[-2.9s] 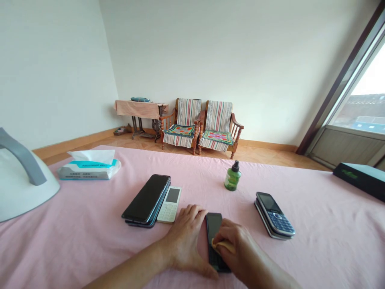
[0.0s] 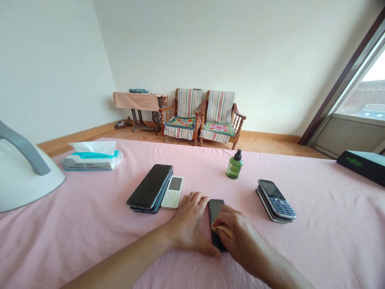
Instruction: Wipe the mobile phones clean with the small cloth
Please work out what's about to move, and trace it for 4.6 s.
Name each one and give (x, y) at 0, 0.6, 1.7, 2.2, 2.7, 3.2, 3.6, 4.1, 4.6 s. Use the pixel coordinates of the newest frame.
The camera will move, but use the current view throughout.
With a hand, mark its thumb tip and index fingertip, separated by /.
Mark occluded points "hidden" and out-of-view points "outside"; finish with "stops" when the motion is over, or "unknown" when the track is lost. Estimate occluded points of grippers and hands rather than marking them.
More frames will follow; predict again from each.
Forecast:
small orange cloth: (221, 229) (233, 232) (222, 237) (232, 237) (228, 237) (228, 240) (222, 242) (223, 242) (235, 242)
right hand: (228, 232)/(219, 237) (234, 236)/(226, 241) (234, 241)/(226, 251) (238, 242)/(230, 250) (239, 243)/(232, 251) (240, 245)/(232, 255) (235, 245)/(226, 257) (231, 244)/(225, 261) (240, 244)/(232, 256)

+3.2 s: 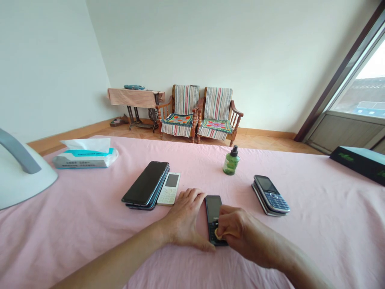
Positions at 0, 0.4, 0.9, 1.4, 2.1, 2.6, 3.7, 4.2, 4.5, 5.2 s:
right hand: (234, 239)/(227, 248) (230, 239)/(220, 251) (226, 238)/(219, 254) (235, 237)/(227, 249) (228, 232)/(219, 244) (230, 235)/(221, 245) (221, 234)/(213, 248) (226, 236)/(217, 246) (231, 236)/(227, 251) (223, 237)/(217, 253)

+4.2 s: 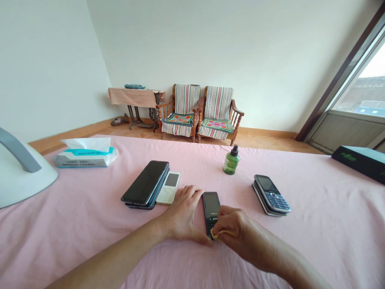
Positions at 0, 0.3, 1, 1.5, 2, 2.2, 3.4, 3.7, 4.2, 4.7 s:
small orange cloth: (218, 233) (224, 236) (221, 236) (236, 227) (233, 231) (231, 221) (230, 233) (227, 231) (222, 219) (218, 228)
right hand: (226, 236)/(217, 246) (231, 236)/(226, 251) (223, 237)/(217, 253) (235, 230)/(229, 241) (237, 232)/(228, 237) (235, 226)/(228, 230) (234, 234)/(225, 241) (230, 231)/(222, 238) (225, 223)/(219, 231) (221, 228)/(219, 238)

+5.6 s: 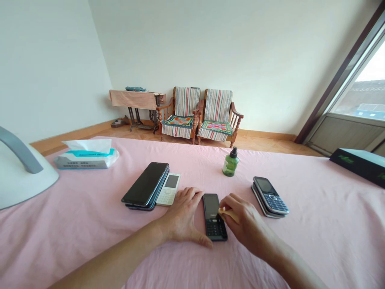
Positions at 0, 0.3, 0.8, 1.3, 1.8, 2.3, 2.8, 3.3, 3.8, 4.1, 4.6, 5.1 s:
small orange cloth: (228, 214) (227, 228) (231, 244) (223, 230) (233, 243) (238, 247) (241, 251) (224, 240) (235, 257) (221, 241) (228, 252) (231, 234)
right hand: (228, 213)/(222, 217) (226, 228)/(222, 236) (230, 231)/(223, 235) (230, 233)/(230, 246) (231, 231)/(222, 239) (235, 231)/(225, 237) (235, 233)/(225, 239) (224, 228)/(216, 238) (225, 235)/(218, 244) (219, 228)/(210, 239) (225, 238)/(214, 252) (221, 216)/(217, 218)

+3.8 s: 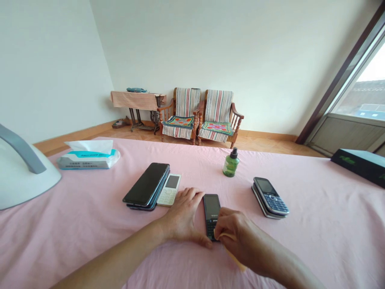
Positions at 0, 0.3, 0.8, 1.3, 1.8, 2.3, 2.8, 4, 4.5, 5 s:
black keypad mobile phone: (213, 217) (211, 214) (211, 216) (213, 217) (210, 213) (208, 209) (208, 209) (207, 210) (206, 209) (205, 207)
small orange cloth: (235, 257) (221, 241) (228, 251) (231, 234) (228, 230) (233, 210) (228, 209) (227, 210) (228, 209) (205, 221)
left hand: (211, 249)/(208, 196) (211, 247)/(209, 197) (211, 248)/(209, 196) (217, 252)/(211, 200) (214, 240)/(218, 209) (208, 220)/(208, 226) (207, 218)/(210, 223) (205, 219)/(208, 224) (201, 222)/(200, 226) (203, 221)/(203, 224)
right hand: (226, 235)/(218, 244) (219, 228)/(210, 238) (225, 238)/(214, 252) (221, 216)/(217, 218) (219, 208)/(218, 210) (231, 195)/(227, 196) (225, 197)/(219, 198) (224, 198)/(218, 197) (225, 195)/(220, 194) (206, 214)/(197, 219)

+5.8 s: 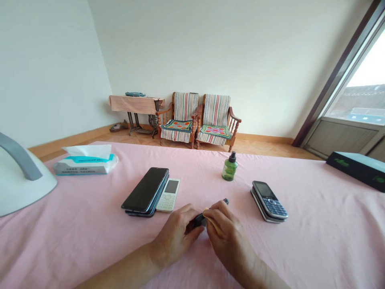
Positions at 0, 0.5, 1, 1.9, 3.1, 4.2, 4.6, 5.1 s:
small orange cloth: (212, 226) (199, 226) (214, 235) (217, 219) (226, 218) (218, 223) (219, 227) (213, 228)
left hand: (204, 227)/(203, 231) (201, 226)/(199, 235) (202, 228)/(202, 233) (202, 226)/(202, 232) (207, 220)/(209, 214) (204, 218)/(208, 212) (204, 218)/(206, 216) (205, 220)/(209, 216)
right hand: (211, 220)/(202, 224) (205, 224)/(195, 230) (216, 217)/(207, 218) (220, 216)/(210, 215) (229, 208)/(223, 205) (222, 218)/(212, 215) (224, 219)/(216, 214) (219, 223)/(209, 214)

